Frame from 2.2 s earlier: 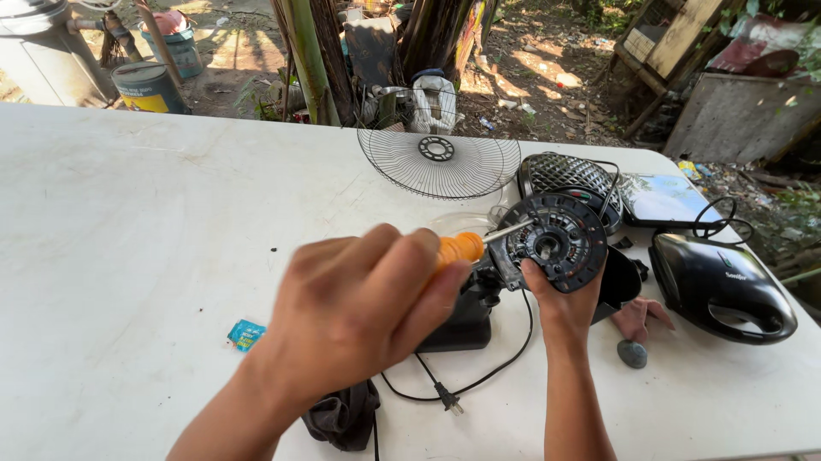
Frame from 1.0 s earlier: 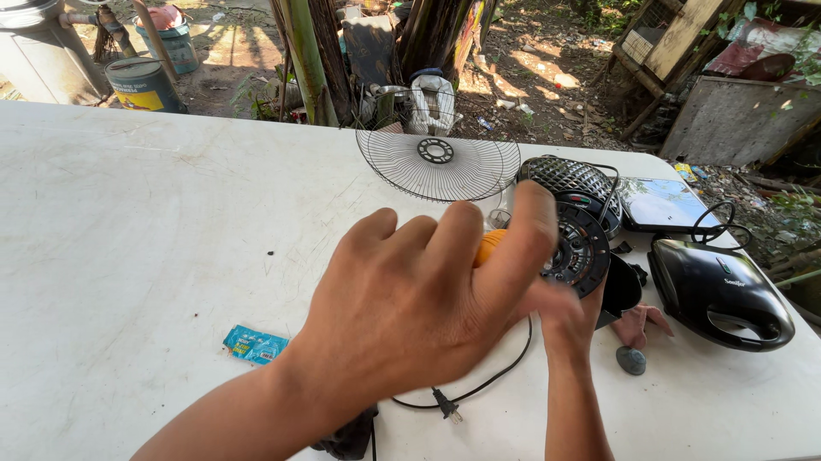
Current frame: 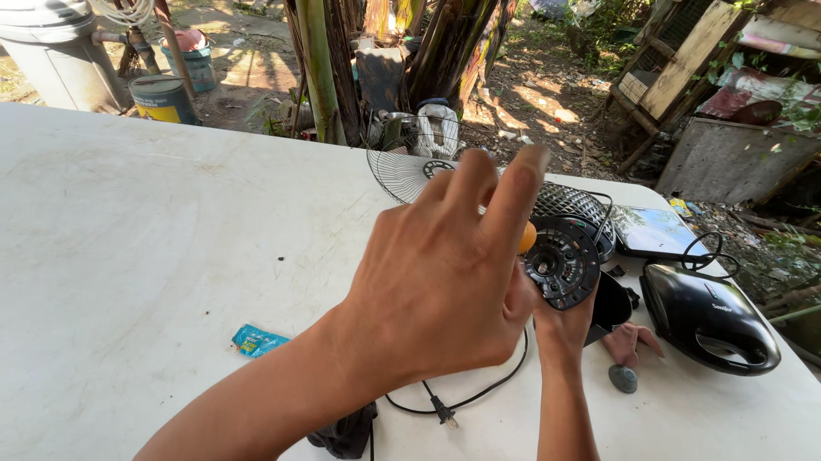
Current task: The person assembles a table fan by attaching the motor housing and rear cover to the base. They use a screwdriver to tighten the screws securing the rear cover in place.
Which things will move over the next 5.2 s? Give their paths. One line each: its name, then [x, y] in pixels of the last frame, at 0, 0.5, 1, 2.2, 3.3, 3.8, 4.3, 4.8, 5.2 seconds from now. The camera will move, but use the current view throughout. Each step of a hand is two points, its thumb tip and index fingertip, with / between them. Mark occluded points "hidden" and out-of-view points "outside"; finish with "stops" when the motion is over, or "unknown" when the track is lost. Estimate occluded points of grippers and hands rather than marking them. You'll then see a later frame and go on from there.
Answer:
orange-handled screwdriver: [526, 238] [581, 224] [626, 223] hidden [461, 200] [474, 239] [474, 231] [442, 216] [432, 221]
black fan base with motor: [554, 265] [550, 264] [551, 264] [568, 268] [544, 270] [530, 270] [536, 264] [542, 259] [541, 259]
left hand: [533, 266]/[524, 165] [556, 247]/[564, 148] [559, 245]/[594, 154] [492, 266]/[500, 235] [480, 280]/[460, 258] [483, 291]/[442, 271] [512, 265]/[448, 293] [503, 261]/[465, 266] [500, 264]/[449, 273]

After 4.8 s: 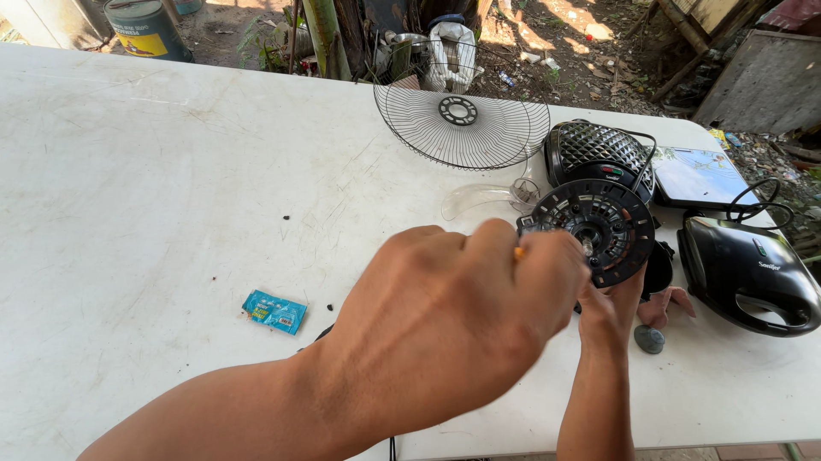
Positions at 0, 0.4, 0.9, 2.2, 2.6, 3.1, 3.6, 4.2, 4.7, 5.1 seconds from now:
orange-handled screwdriver: [520, 254] [506, 256] [527, 295] [175, 234] [173, 284] [183, 281] [185, 289] stops
black fan base with motor: [588, 234] [586, 233] [578, 238] [513, 266] [523, 263] [523, 264] [529, 265] [514, 265] [508, 270] [489, 260]
black rear motor cover: [658, 269] [658, 269] [658, 269] [658, 269] [658, 269] [658, 269] [658, 269] [658, 269] [637, 274] [610, 247]
left hand: [580, 282]/[523, 285] [573, 284]/[499, 291] [541, 294]/[521, 285] [126, 253]/[122, 247] [150, 315]/[126, 316] [179, 321]/[136, 309] [442, 304]/[407, 237] [523, 293]/[511, 247] [518, 300]/[513, 255] [505, 287]/[496, 240]
right hand: [575, 272]/[622, 213] [571, 268]/[623, 211] [571, 266]/[624, 213] [576, 267]/[625, 213] [576, 278]/[636, 214] [585, 295]/[638, 212] [630, 302]/[650, 212] [704, 265]/[695, 238] [608, 306]/[680, 247] [561, 276]/[666, 239]

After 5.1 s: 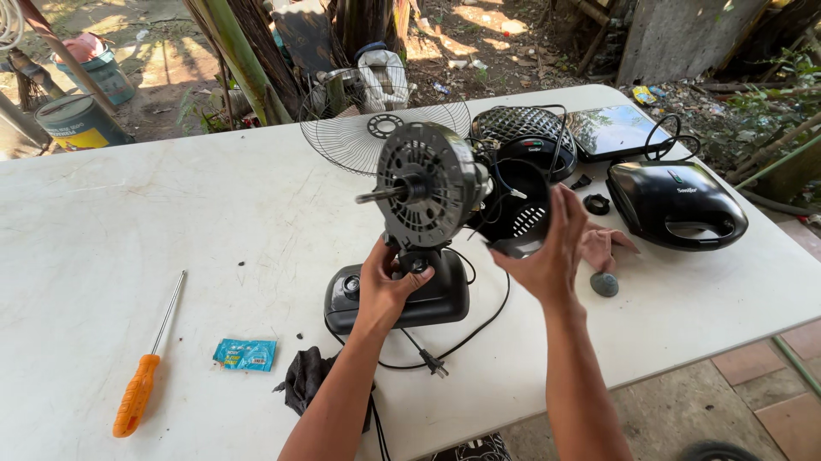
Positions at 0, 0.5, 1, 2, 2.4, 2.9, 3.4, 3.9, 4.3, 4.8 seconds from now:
black fan base with motor: [414, 250] [414, 246] [420, 251] [428, 254] [438, 248] [447, 258] [468, 243] [459, 256] [484, 243] [485, 244]
black rear motor cover: [516, 209] [512, 194] [493, 197] [526, 209] [527, 200] [508, 197] [495, 193] [520, 198] [548, 193] [587, 197]
left hand: [434, 270]/[417, 230] [428, 278]/[419, 242] [435, 279]/[425, 241] [438, 284]/[433, 253] [454, 273]/[432, 235] [468, 298]/[430, 225] [477, 277]/[449, 234] [486, 305]/[430, 189] [524, 268]/[470, 165] [514, 275]/[470, 169]
right hand: [491, 248]/[555, 189] [480, 230]/[553, 179] [458, 233]/[517, 185] [495, 264]/[531, 165] [509, 248]/[513, 154] [519, 248]/[505, 161] [494, 218]/[493, 159] [526, 244]/[518, 162] [536, 252]/[529, 160] [540, 257]/[536, 162]

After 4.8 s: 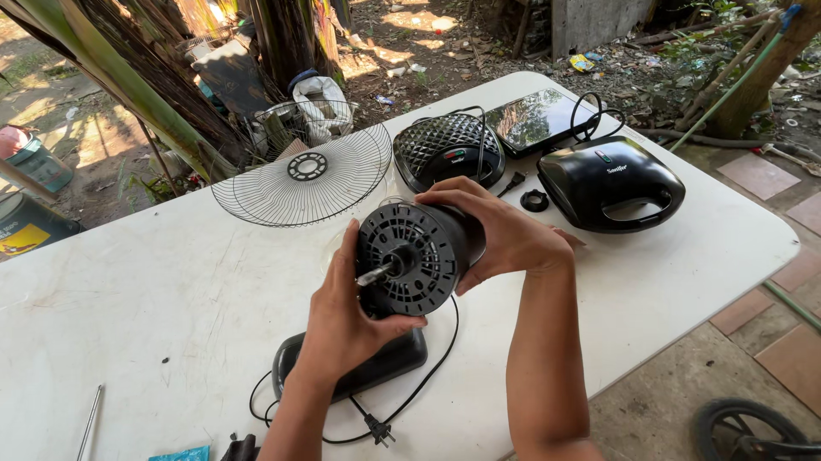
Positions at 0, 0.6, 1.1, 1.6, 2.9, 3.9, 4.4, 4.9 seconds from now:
black fan base with motor: [385, 301] [299, 351] [244, 398] [230, 399] [255, 377] [287, 365] [315, 351] [318, 347]
black rear motor cover: [459, 239] [330, 229] [294, 260] [284, 259] [300, 224] [372, 269] [403, 271] [404, 269]
left hand: [426, 326]/[351, 220] [217, 323]/[259, 229] [88, 383]/[199, 228] [99, 373]/[191, 226] [91, 390]/[138, 234] [312, 331]/[276, 223] [356, 339]/[310, 225] [354, 334]/[309, 224]
right hand: [455, 296]/[418, 196] [359, 302]/[368, 150] [305, 329]/[355, 192] [292, 336]/[358, 186] [287, 313]/[294, 250] [357, 288]/[347, 203] [399, 297]/[371, 218] [394, 291]/[364, 218]

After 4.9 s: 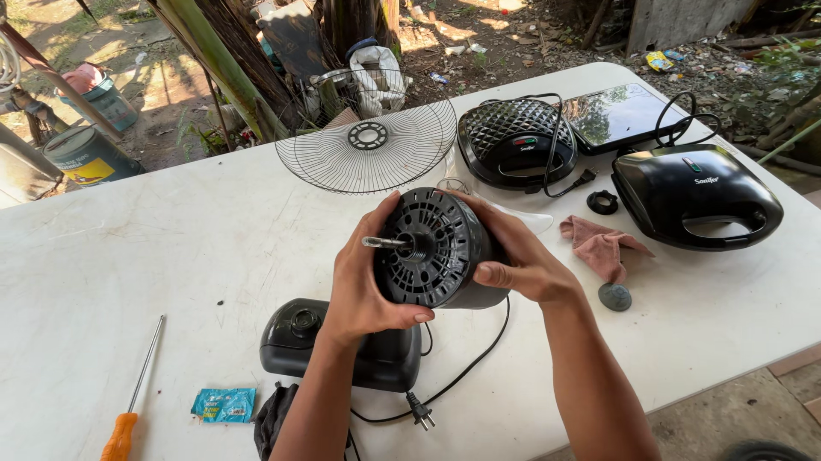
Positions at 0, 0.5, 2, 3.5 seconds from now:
black fan base with motor: [391, 320] [389, 326] [394, 331] [411, 331]
black rear motor cover: [488, 256] [493, 266] [486, 255] [440, 208]
left hand: [432, 314]/[392, 196] [441, 325]/[410, 199] [492, 325]/[411, 206] [432, 307]/[388, 185]
right hand: [480, 277]/[447, 198] [486, 298]/[474, 179] [500, 302]/[534, 219] [511, 269]/[489, 166]

